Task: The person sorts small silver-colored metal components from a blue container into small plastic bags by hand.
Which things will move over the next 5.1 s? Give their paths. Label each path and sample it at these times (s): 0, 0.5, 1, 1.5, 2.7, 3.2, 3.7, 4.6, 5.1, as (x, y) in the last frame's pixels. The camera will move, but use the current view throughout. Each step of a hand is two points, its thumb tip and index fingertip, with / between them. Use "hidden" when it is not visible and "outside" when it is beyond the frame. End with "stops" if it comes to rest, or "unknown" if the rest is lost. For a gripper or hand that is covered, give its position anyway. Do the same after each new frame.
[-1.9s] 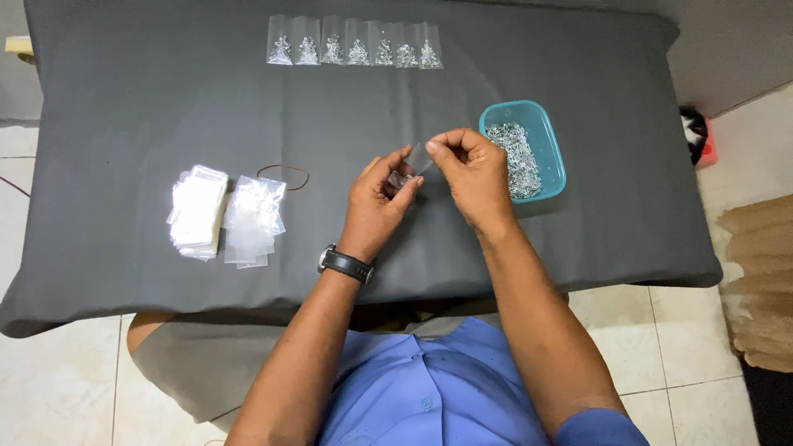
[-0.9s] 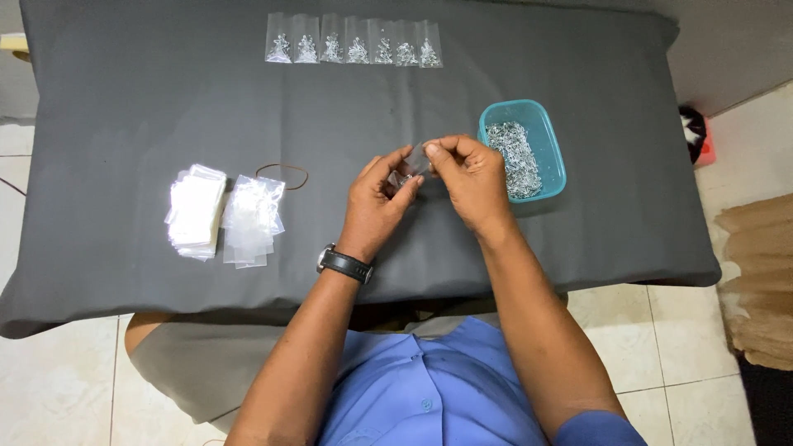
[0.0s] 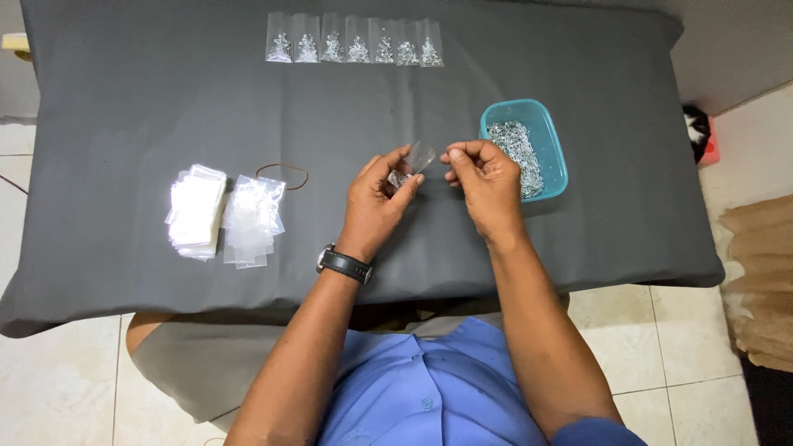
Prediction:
right hand: (453, 151)/(449, 150) (448, 179)/(446, 176) (448, 229)/(443, 224) (514, 168)/(514, 155) (433, 143)/(430, 135) (503, 166)/(498, 152) (511, 151)/(509, 143) (434, 161)/(450, 159) (437, 149)/(445, 155)

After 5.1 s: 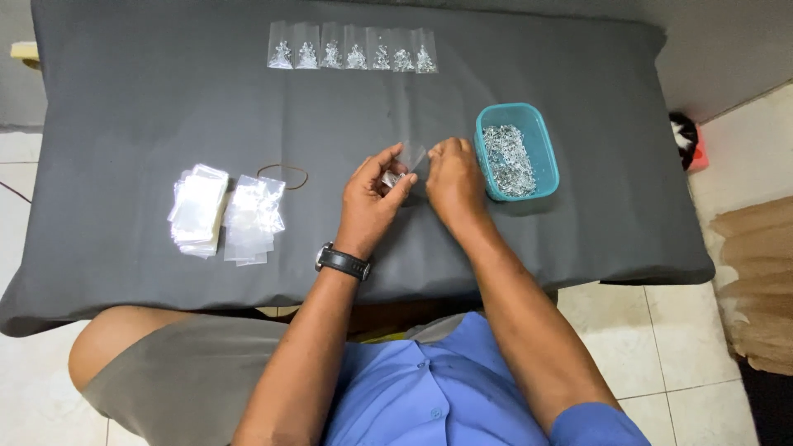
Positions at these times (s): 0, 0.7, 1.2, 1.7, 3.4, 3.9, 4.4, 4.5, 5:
right hand: (434, 149)/(442, 155) (485, 128)/(480, 125) (486, 155)/(485, 150) (500, 146)/(500, 136) unknown

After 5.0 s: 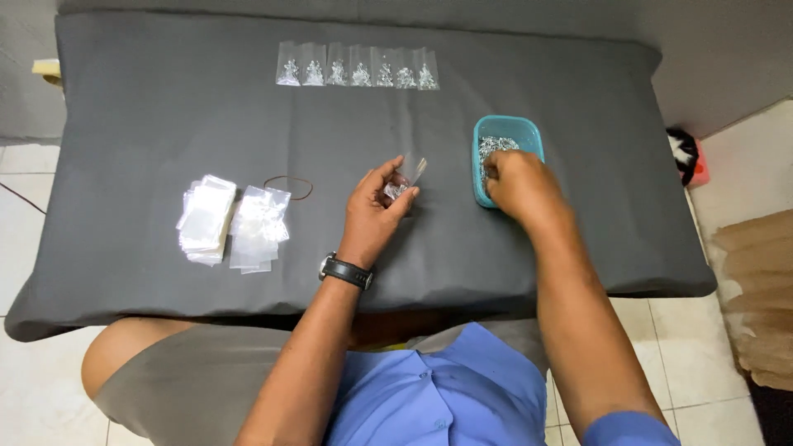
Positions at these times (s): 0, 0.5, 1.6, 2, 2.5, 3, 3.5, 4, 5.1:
right hand: (494, 181)/(490, 173) (489, 176)/(487, 162) (498, 159)/(496, 158) (500, 158)/(497, 156) (472, 158)/(469, 149) (475, 151)/(464, 143) (491, 170)/(487, 165) (443, 165)/(441, 155) (490, 170)/(487, 164)

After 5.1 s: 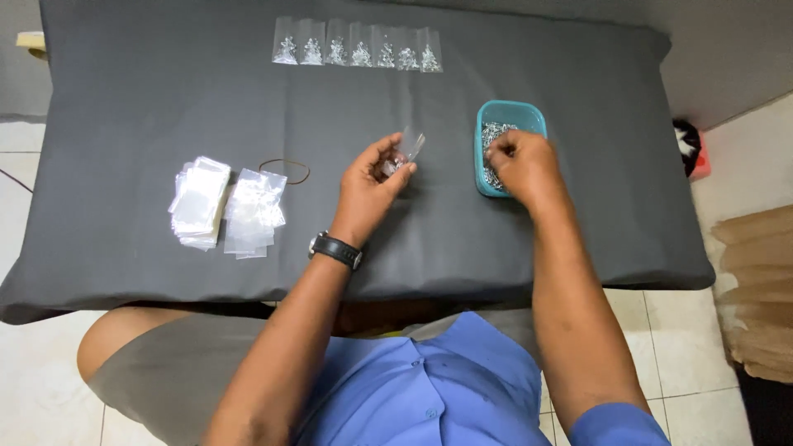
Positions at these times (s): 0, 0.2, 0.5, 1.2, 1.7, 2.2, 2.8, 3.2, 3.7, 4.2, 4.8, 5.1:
small clear plastic bag of metal parts: (401, 152) (403, 136) (399, 141) (398, 142) (399, 142) (399, 142) (399, 144) (402, 144) (408, 152) stops
left hand: (411, 167)/(398, 134) (411, 152)/(402, 117) (409, 156)/(397, 123) (409, 158)/(396, 126) (409, 159)/(396, 126) (409, 158)/(395, 126) (408, 158)/(395, 126) (412, 161)/(400, 127) stops
right hand: (494, 154)/(491, 148) (499, 150)/(496, 145) (505, 149)/(503, 142) (513, 144)/(507, 134) (515, 141)/(513, 135) (495, 160)/(493, 155) (508, 143)/(505, 146) (485, 135)/(488, 134) (432, 133)/(426, 131) (443, 134)/(433, 128) (435, 134)/(428, 128) (447, 129)/(435, 121)

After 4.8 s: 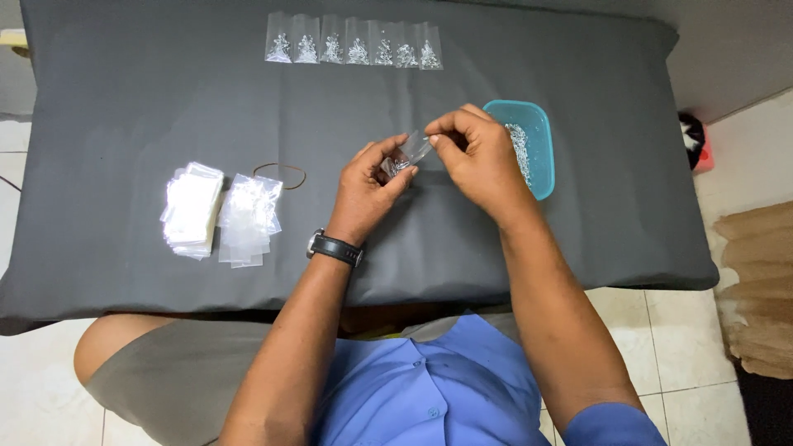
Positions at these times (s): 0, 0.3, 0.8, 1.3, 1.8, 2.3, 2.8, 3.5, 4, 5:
right hand: (435, 139)/(427, 133) (447, 135)/(435, 126) (494, 169)/(488, 160) (501, 157)/(495, 147) (492, 167)/(487, 157) (494, 167)/(491, 157) (508, 149)/(505, 138) (501, 147)/(504, 132) (498, 166)/(496, 147) (504, 157)/(500, 146)

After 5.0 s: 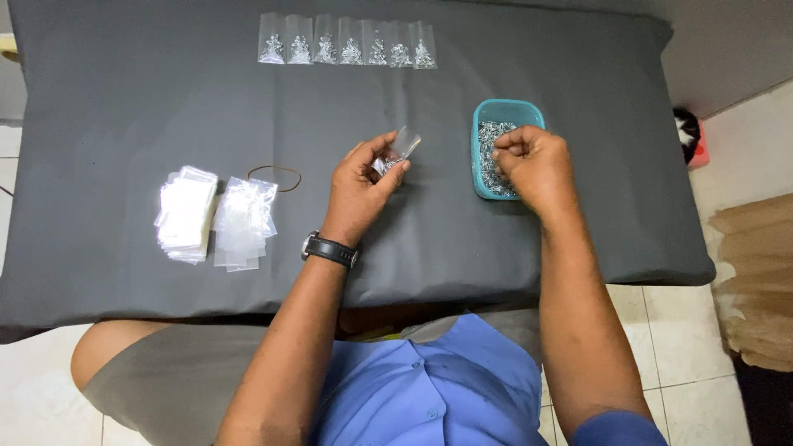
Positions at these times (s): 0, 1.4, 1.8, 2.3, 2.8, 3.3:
right hand: (498, 155)/(494, 145) (503, 139)/(504, 131) (462, 141)/(467, 131) (425, 135)/(424, 125) (424, 137)/(421, 128) (417, 143)/(417, 135)

